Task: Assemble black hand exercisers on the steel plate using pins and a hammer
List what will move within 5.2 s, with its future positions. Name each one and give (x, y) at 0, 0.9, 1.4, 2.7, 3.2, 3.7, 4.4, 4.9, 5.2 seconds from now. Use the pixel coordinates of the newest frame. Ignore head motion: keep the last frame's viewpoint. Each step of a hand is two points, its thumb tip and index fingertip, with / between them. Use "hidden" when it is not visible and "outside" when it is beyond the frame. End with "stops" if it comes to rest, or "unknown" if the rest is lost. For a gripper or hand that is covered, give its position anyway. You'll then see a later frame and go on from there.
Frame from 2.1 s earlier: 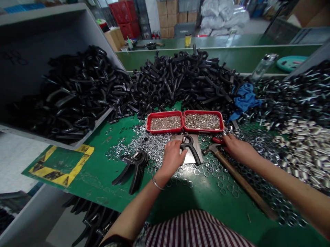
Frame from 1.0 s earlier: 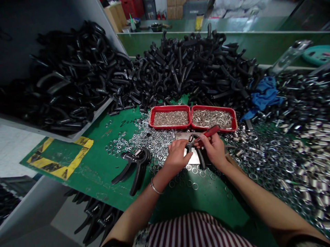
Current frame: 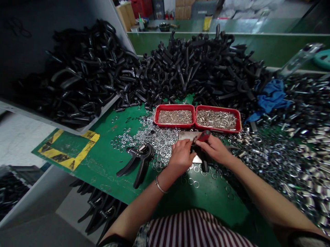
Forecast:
red-handled pliers: (202, 138) hidden hidden (244, 147) stops
wooden-handled hammer: (235, 163) (235, 163) (235, 163) hidden (255, 195) (255, 169) (227, 162) (242, 173) (241, 172)
left hand: (195, 154)/(194, 143) (171, 117)/(171, 119) (169, 115)/(170, 116) (192, 151)/(193, 147) (174, 119)/(173, 120) (170, 117)/(170, 117) (178, 134)/(177, 134) (191, 136)/(193, 137) (192, 136)/(193, 138)
right hand: (196, 142)/(197, 143) (197, 123)/(197, 125) (182, 119)/(182, 120) (198, 147)/(197, 149) (217, 153)/(216, 151) (240, 163)/(245, 161) (217, 156)/(219, 160) (229, 158)/(226, 163) (228, 157)/(225, 164)

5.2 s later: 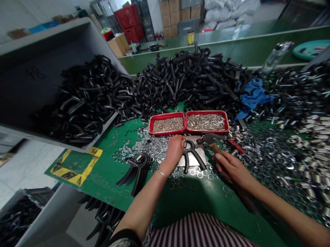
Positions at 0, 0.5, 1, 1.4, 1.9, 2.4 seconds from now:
wooden-handled hammer: (229, 168) (224, 155) (214, 148) (214, 147) (217, 148) (246, 141)
black hand exerciser: (190, 150) (190, 150) (190, 150) (190, 152) (191, 153) (132, 167)
left hand: (184, 140)/(185, 141) (185, 143)/(186, 143) (191, 161)/(188, 157) (192, 162)/(184, 157) (186, 163)/(184, 163) (122, 179)/(120, 176)
right hand: (216, 156)/(216, 162) (211, 148)/(214, 157) (199, 144)/(205, 149) (200, 148)/(206, 154) (202, 144)/(207, 152) (224, 152)/(223, 142)

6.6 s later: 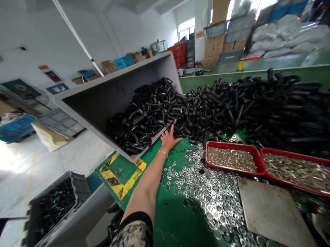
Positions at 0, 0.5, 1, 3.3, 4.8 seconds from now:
black plastic exerciser handle: hidden hidden (192, 157) (236, 202) (313, 221)
left hand: (182, 139)/(172, 126) (183, 134)/(177, 128) (197, 159)/(193, 152) (232, 203)/(238, 203) outside

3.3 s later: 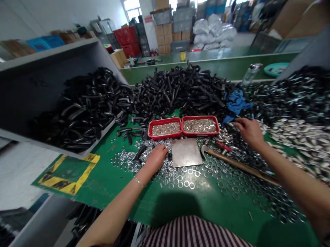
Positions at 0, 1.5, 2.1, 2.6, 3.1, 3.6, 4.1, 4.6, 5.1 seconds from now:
black plastic exerciser handle: (166, 154) (189, 144) (195, 153) (206, 145) (208, 144) (190, 148) (187, 156) (185, 152) (192, 153)
steel coil spring: hidden (203, 135) (203, 145) (211, 145) (214, 144) (206, 148) (199, 156) (202, 149) (195, 144)
left hand: (163, 155)/(168, 154) (197, 145)/(196, 143) (195, 153)/(202, 154) (204, 145)/(208, 146) (211, 148)/(213, 149) (198, 149)/(197, 147) (196, 157)/(195, 156) (189, 157)/(187, 147) (196, 156)/(193, 148)
right hand: (235, 125)/(235, 121) (206, 133)/(205, 135) (204, 145)/(203, 144) (213, 144)/(213, 147) (215, 142)/(214, 142) (206, 151)/(206, 153) (200, 155)/(199, 157) (204, 150)/(202, 147) (194, 145)/(194, 145)

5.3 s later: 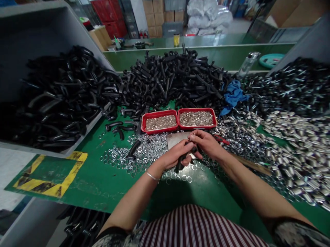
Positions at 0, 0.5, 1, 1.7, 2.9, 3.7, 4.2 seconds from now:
black plastic exerciser handle: (188, 152) (171, 146) (179, 144) (171, 142) (183, 147) stops
steel coil spring: (190, 139) (169, 130) (176, 137) hidden (179, 130) (177, 137) (177, 138)
left hand: (196, 146)/(196, 146) (174, 132)/(173, 134) (182, 137)/(184, 138) (174, 128)/(176, 131) (185, 132)/(187, 135) (183, 137)/(183, 140) (182, 137)/(184, 137)
right hand: (190, 135)/(189, 138) (196, 168)/(197, 170) (187, 142)/(185, 143) (230, 129)/(228, 130) (195, 146)/(193, 141) (187, 140)/(188, 153) (188, 143)/(189, 154)

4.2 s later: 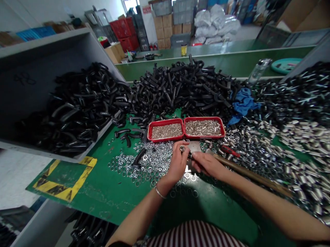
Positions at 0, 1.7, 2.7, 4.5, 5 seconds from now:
wooden-handled hammer: (246, 172) (244, 170) (233, 167) (215, 161) (215, 161)
steel coil spring: (182, 148) (195, 153) (194, 153) hidden hidden
left hand: (187, 149)/(189, 149) (194, 129)/(193, 131) (190, 149)/(189, 151) (141, 96)/(135, 91) (146, 93)/(143, 88)
right hand: (193, 155)/(194, 166) (234, 167)/(231, 163) (228, 165)/(230, 174) unknown

